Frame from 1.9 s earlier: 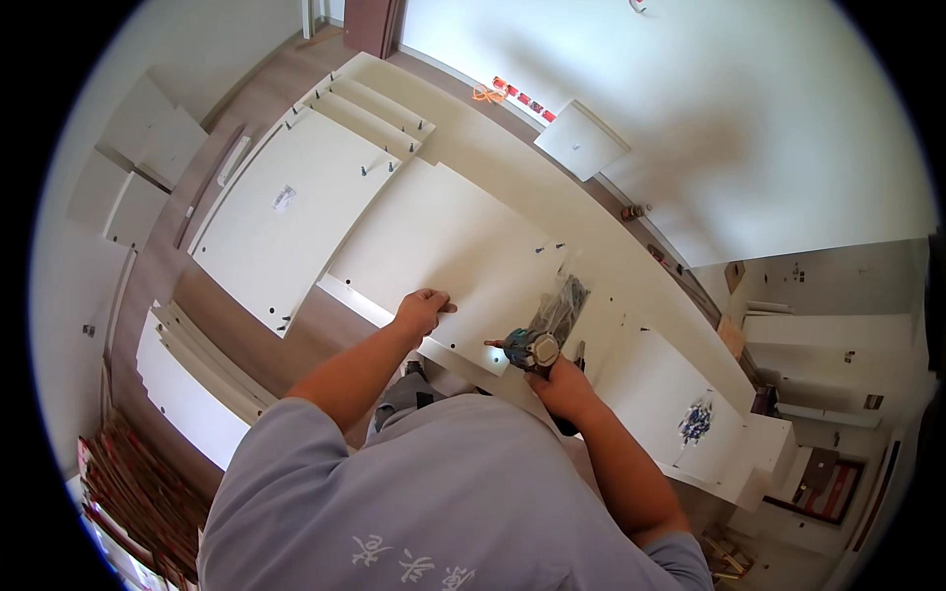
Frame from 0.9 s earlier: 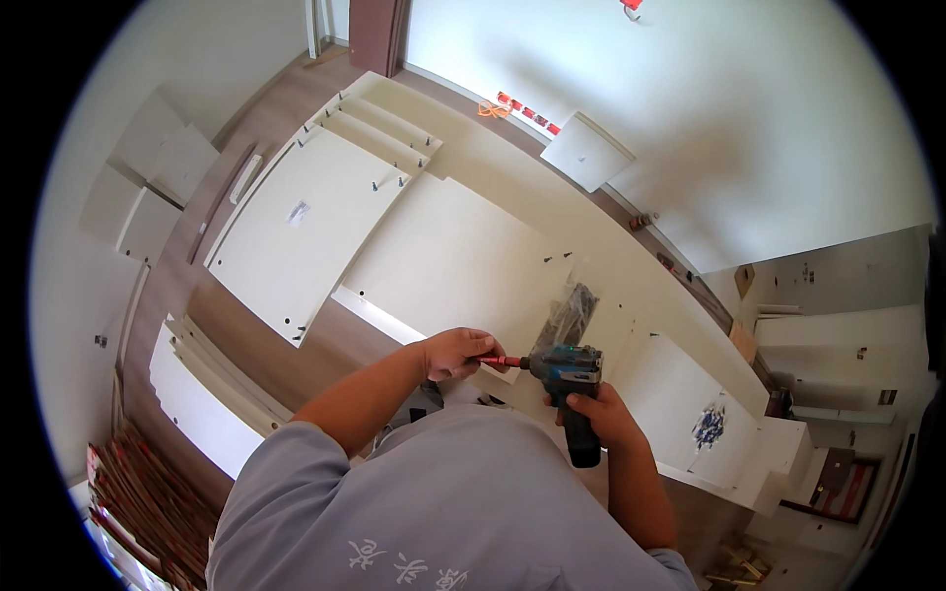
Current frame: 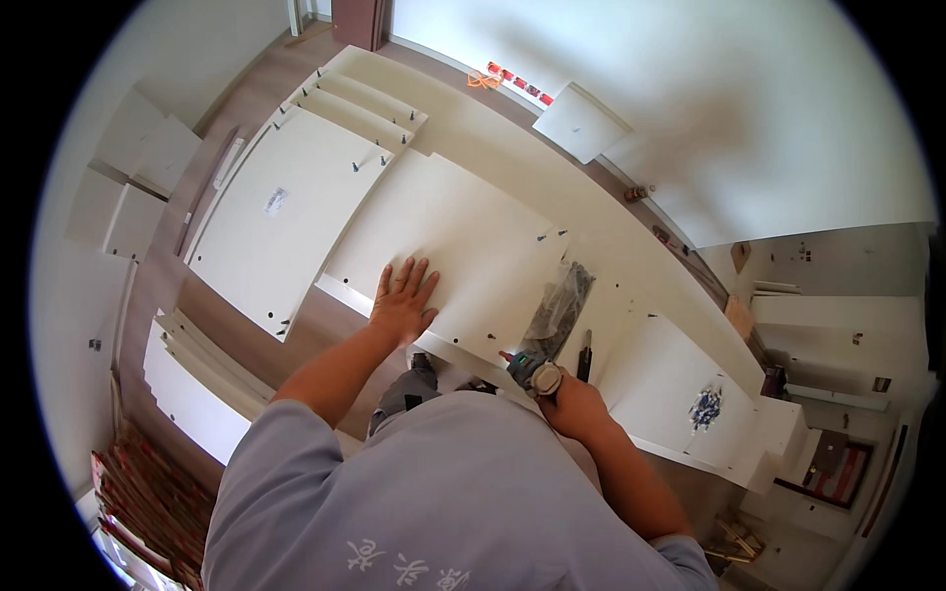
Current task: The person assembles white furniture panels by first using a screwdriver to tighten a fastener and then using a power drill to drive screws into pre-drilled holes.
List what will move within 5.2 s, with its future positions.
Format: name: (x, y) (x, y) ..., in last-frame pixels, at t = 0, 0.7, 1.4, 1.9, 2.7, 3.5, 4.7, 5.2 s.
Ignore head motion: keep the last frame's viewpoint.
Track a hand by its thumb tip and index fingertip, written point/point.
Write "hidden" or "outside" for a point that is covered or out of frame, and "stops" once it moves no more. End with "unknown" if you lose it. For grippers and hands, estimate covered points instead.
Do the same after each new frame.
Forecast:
teal cordless drill with red bit: (535, 374) (598, 376) (648, 410) stops
handful of blue and silver connector screws: hidden hidden hidden (686, 407) (685, 412) (616, 406) (542, 407) (533, 403)
right hand: (539, 398)/(551, 378) (584, 402)/(591, 379) (627, 411)/(638, 395) (677, 410)/(689, 402) (683, 411)/(687, 408) (652, 421)/(660, 411) (672, 403)/(671, 404) (684, 410)/(686, 406)

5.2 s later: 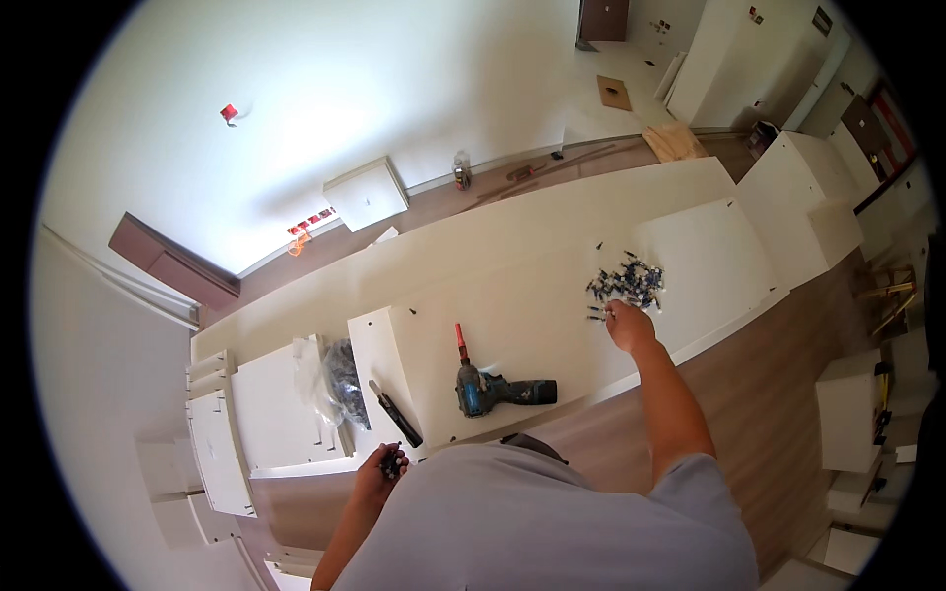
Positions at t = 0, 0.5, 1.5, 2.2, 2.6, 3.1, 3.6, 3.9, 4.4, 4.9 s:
teal cordless drill with red bit: (486, 392) (486, 392) (486, 392) (492, 386) (480, 387) (345, 446) (324, 451) (319, 454) (336, 449) (319, 457)
handful of blue and silver connector screws: (392, 462) (386, 466) (423, 429) (410, 435) (381, 467) (327, 470) (308, 479) (316, 479) (324, 490) (320, 482)
left hand: (379, 443)/(396, 447) (374, 449)/(390, 452) (405, 404)/(429, 409) (393, 416)/(412, 414) (363, 450)/(379, 451) (316, 452)/(335, 451) (303, 458)/(322, 470) (303, 446)/(323, 463) (319, 479)/(325, 473) (312, 473)/(318, 465)
right hand: (611, 316)/(612, 308) (602, 321)/(607, 314) (543, 349)/(549, 343) (515, 393)/(506, 361) (501, 400)/(485, 369) (362, 466)/(353, 445) (333, 468)/(336, 452) (325, 470)/(332, 453) (350, 470)/(351, 459) (331, 477)/(332, 459)

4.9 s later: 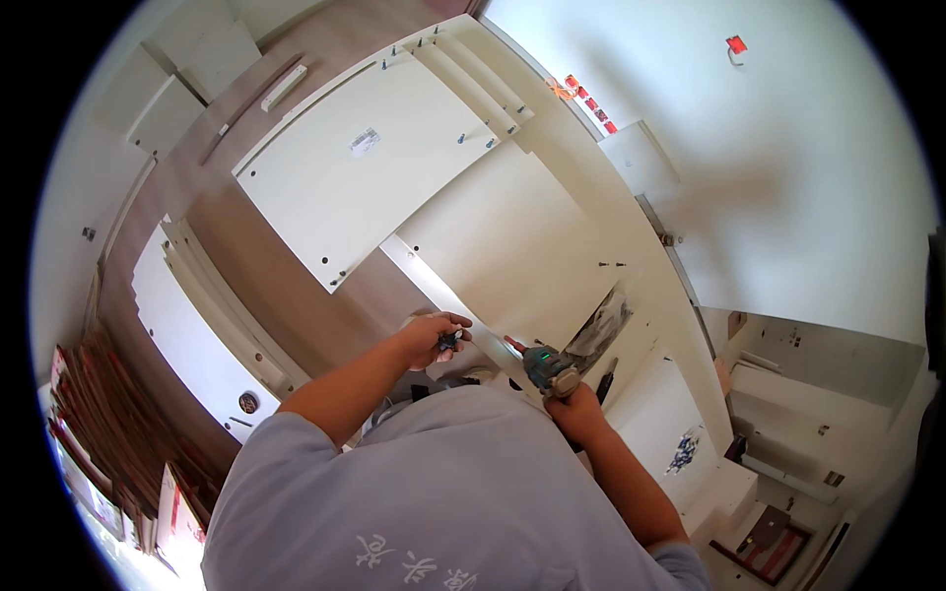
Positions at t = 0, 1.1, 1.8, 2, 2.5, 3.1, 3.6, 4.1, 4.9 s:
teal cordless drill with red bit: (551, 372) (546, 360) (545, 345) (539, 334) (508, 282) (450, 241) (453, 239) (569, 369) (618, 450)
handful of blue and silver connector screws: (449, 340) (454, 330) (446, 312) (444, 310) (429, 293) (423, 335) (426, 344) (437, 340) (551, 382)
left hand: (455, 326)/(466, 325) (465, 303)/(465, 311) (451, 281)/(451, 293) (449, 278)/(449, 291) (430, 261)/(436, 271) (417, 308)/(429, 316) (431, 323)/(440, 324) (458, 311)/(463, 312) (576, 364)/(573, 361)
right hand: (545, 400)/(548, 378) (548, 384)/(549, 367) (542, 379)/(532, 353) (536, 364)/(525, 337) (509, 308)/(498, 291) (464, 267)/(472, 257) (466, 269)/(474, 258) (561, 396)/(555, 376) (594, 469)/(598, 454)

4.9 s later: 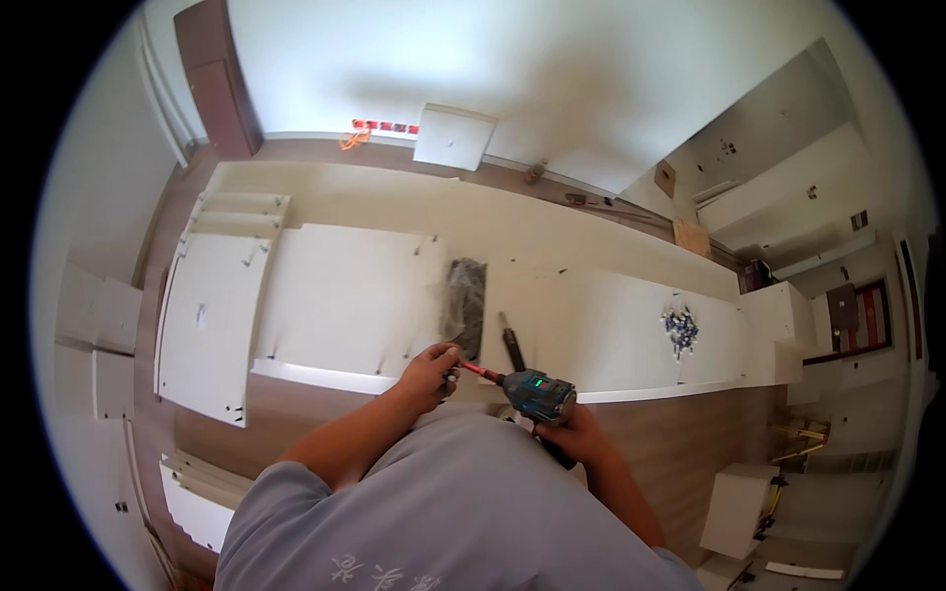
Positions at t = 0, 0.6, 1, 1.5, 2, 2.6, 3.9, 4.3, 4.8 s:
teal cordless drill with red bit: (541, 399) (631, 382) (628, 380) (605, 350) (590, 340) (590, 336) (590, 336) hidden hidden
white drilled furniture panel: (352, 300) (352, 300) (352, 300) (352, 300) (349, 306) (353, 310) (303, 293) (340, 309) (518, 376)
handful of blue and silver connector screws: (448, 380) (542, 387) (542, 394) (346, 411) hidden hidden hidden hidden hidden
left hand: (455, 350)/(455, 348) (550, 361)/(549, 364) (548, 369)/(547, 371) (332, 374)/(341, 386) (280, 353)/(290, 374) (293, 376)/(298, 387) (235, 355)/(233, 363) (308, 414)/(277, 384) (323, 381)/(321, 369)
right hand: (538, 430)/(533, 414) (626, 407)/(621, 396) (624, 405)/(613, 392) (593, 369)/(599, 346) (591, 357)/(601, 330) (541, 361)/(539, 344) (415, 383)/(413, 362) (381, 266)/(342, 224) (666, 372)/(664, 354)

